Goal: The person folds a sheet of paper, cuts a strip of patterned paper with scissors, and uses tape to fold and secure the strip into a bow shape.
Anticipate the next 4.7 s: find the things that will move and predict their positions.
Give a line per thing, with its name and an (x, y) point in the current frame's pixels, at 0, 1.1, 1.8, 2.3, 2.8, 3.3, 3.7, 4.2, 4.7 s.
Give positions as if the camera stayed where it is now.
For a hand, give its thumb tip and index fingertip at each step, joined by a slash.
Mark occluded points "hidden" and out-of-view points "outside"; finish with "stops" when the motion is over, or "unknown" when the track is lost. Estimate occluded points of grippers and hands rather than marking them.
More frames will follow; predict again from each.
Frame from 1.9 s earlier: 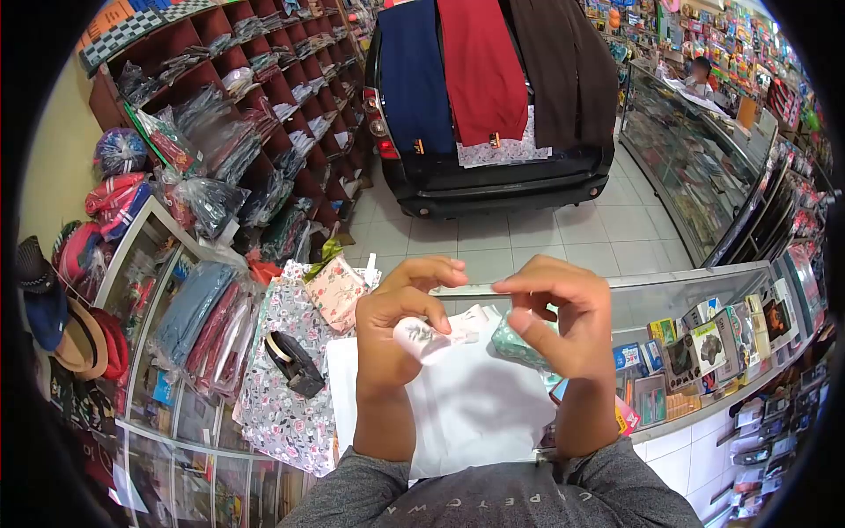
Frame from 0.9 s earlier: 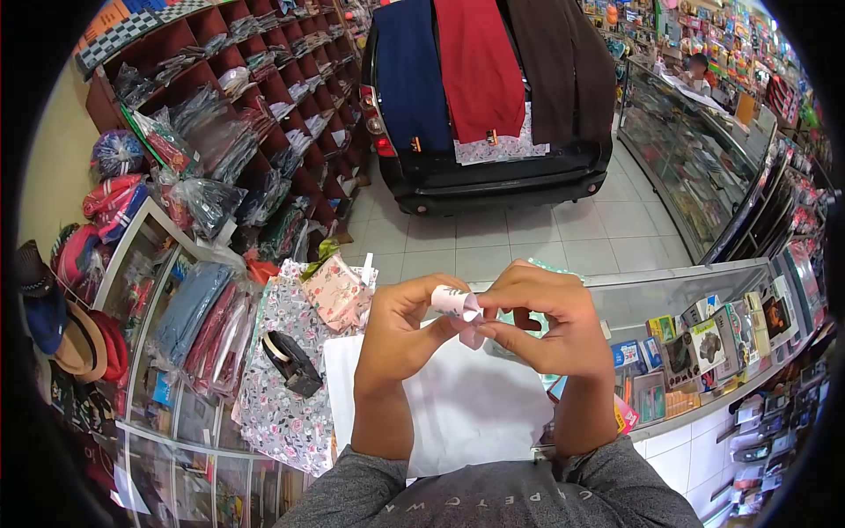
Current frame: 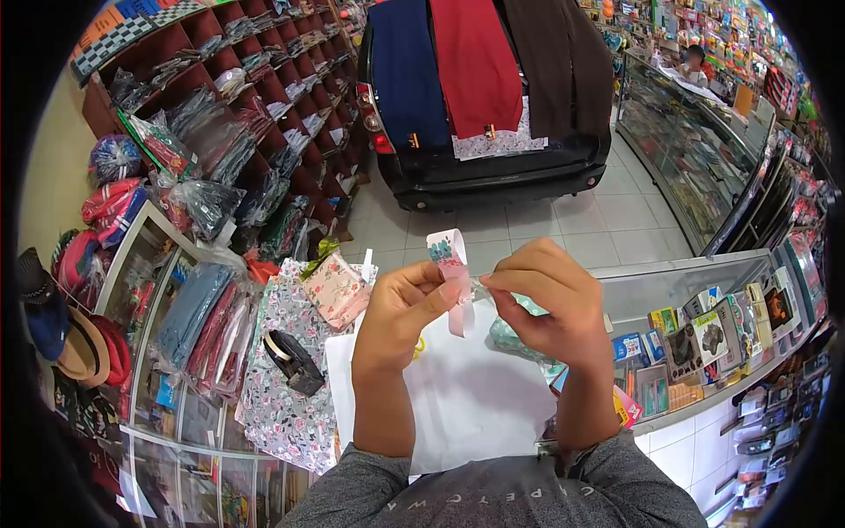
pink paper bow loop with teal leaf print: (454, 277) (443, 296) (453, 276) (453, 273) (461, 287) (451, 294) (443, 290) (441, 289) (433, 280)
left hand: (453, 288)/(465, 279) (457, 310)/(457, 297) (462, 295)/(466, 275) (456, 293)/(459, 279) (467, 313)/(475, 288) (467, 313)/(470, 276) (454, 309)/(464, 277) (451, 311)/(456, 292) (438, 299)/(443, 279)
right hand: (501, 290)/(491, 276) (473, 282)/(478, 279) (477, 281)/(478, 275) (475, 271)/(491, 258) (487, 266)/(494, 261) (480, 275)/(491, 269) (480, 281)/(487, 272) (480, 269)/(493, 264) (478, 268)/(490, 261)

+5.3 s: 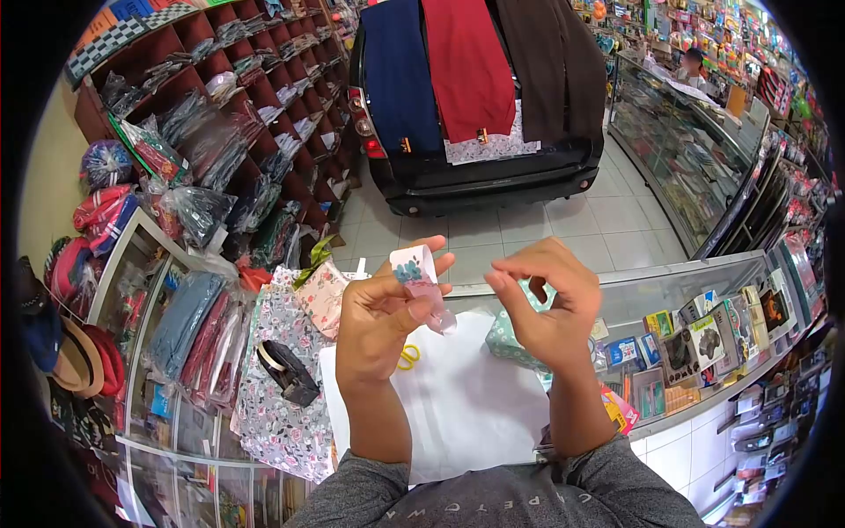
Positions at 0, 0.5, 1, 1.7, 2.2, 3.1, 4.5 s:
pink paper bow loop with teal leaf print: (421, 282) (430, 274) (440, 292) (458, 305) (461, 306) (468, 276) (485, 277)
left hand: (429, 303)/(437, 286) (438, 296)/(440, 276) (446, 311)/(451, 293) (467, 326)/(473, 299) (471, 325)/(472, 304) (463, 301)/(464, 291) (470, 302)/(472, 287)
right hand: (495, 274)/(501, 266) (463, 321)/(492, 260) (487, 293)/(488, 294) (471, 303)/(467, 299) (470, 301)/(494, 266) (479, 294)/(474, 279) (489, 291)/(486, 285)

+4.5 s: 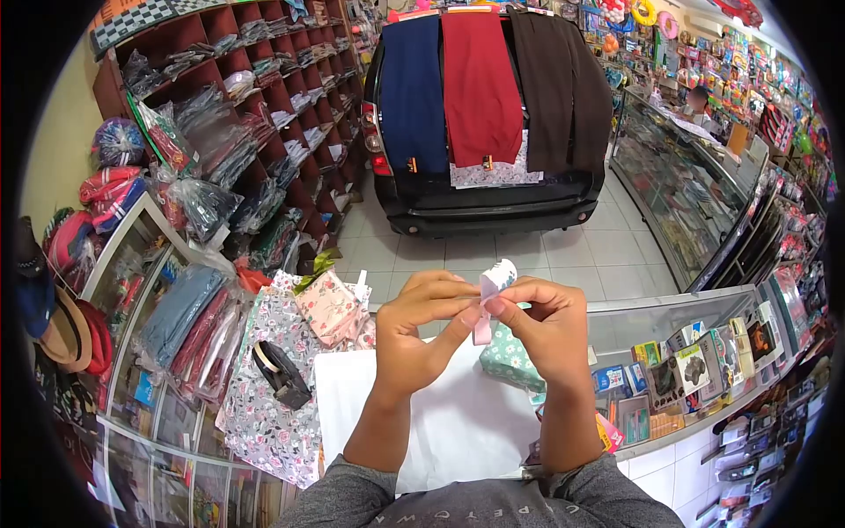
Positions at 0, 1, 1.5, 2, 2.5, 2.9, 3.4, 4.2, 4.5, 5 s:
pink paper bow loop with teal leaf print: (491, 293) (502, 305) (491, 296) (489, 284) (488, 286) (487, 291) (482, 292) (483, 295) (479, 297) (468, 309)
left hand: (475, 315)/(479, 301) (469, 336)/(478, 301) (466, 316)/(467, 311) (469, 314)/(473, 294) (458, 307)/(460, 304) (429, 285)/(448, 267) (442, 306)/(460, 308) (476, 315)/(469, 300) (465, 310)/(459, 301) (455, 324)/(450, 313)
right hand: (494, 306)/(491, 301) (498, 318)/(495, 315) (494, 304)/(493, 299) (495, 291)/(496, 290) (492, 293)/(492, 290) (489, 301)/(488, 293) (484, 303)/(483, 296) (482, 308)/(478, 301) (484, 313)/(478, 304) (467, 320)/(460, 316)

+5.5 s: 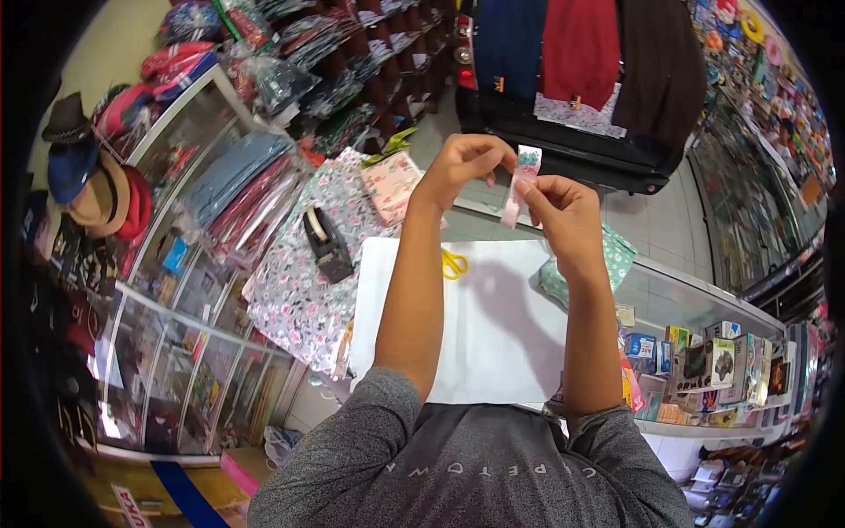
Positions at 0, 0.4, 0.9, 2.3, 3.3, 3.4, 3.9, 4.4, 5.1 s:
pink paper bow loop with teal leaf print: (523, 181) (516, 194) (486, 223) (661, 378) (685, 366) (682, 362) (669, 324) (561, 240) (351, 167)
pink floral paper bow loop: hidden hidden hidden hidden (597, 346) (603, 340) (591, 300) (515, 255) (371, 155)
left hand: (503, 155)/(512, 160) (471, 245)/(474, 235) (513, 325)/(512, 293) (584, 376)/(596, 329) (597, 353)/(593, 344) (603, 347)/(597, 338) (589, 285)/(602, 293) (517, 245)/(538, 255) (361, 180)/(373, 170)
right hand: (521, 187)/(517, 189) (516, 196)/(517, 203) (494, 240)/(496, 236) (667, 370)/(664, 372) (676, 368)/(681, 369) (674, 367)/(679, 368) (657, 334)/(659, 331) (569, 256)/(573, 256) (385, 193)/(355, 164)

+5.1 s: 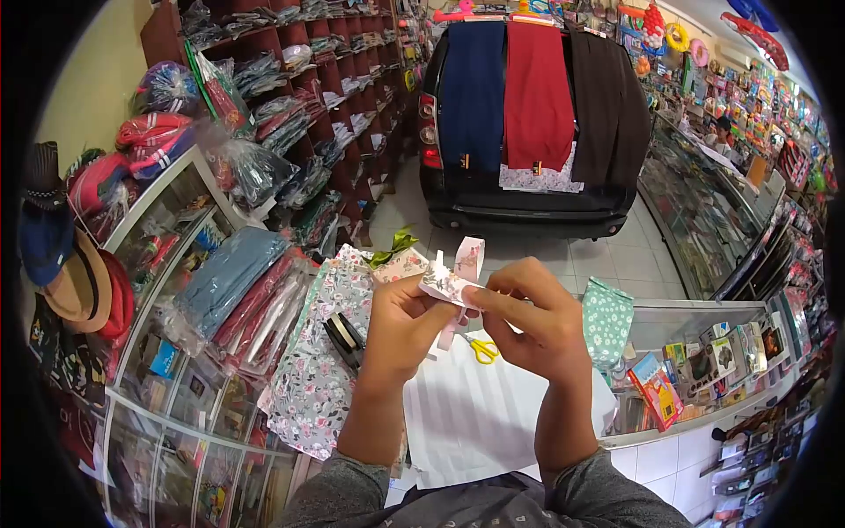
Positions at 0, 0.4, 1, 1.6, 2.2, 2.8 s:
pink paper bow loop with teal leaf print: (452, 289) (444, 287) (436, 344) (472, 380) (452, 386) (465, 387)
pink floral paper bow loop: (463, 275) (467, 280) (448, 339) (479, 375) (472, 382) (488, 385)
left hand: (457, 299)/(467, 289) (458, 302)/(464, 293) (437, 355)/(416, 307) (474, 389)/(475, 385) (468, 397)/(472, 387) (478, 406)/(476, 370)
right hand: (491, 311)/(477, 291) (473, 321)/(471, 294) (447, 361)/(449, 350) (491, 385)/(492, 375) (476, 405)/(491, 379) (472, 424)/(486, 389)

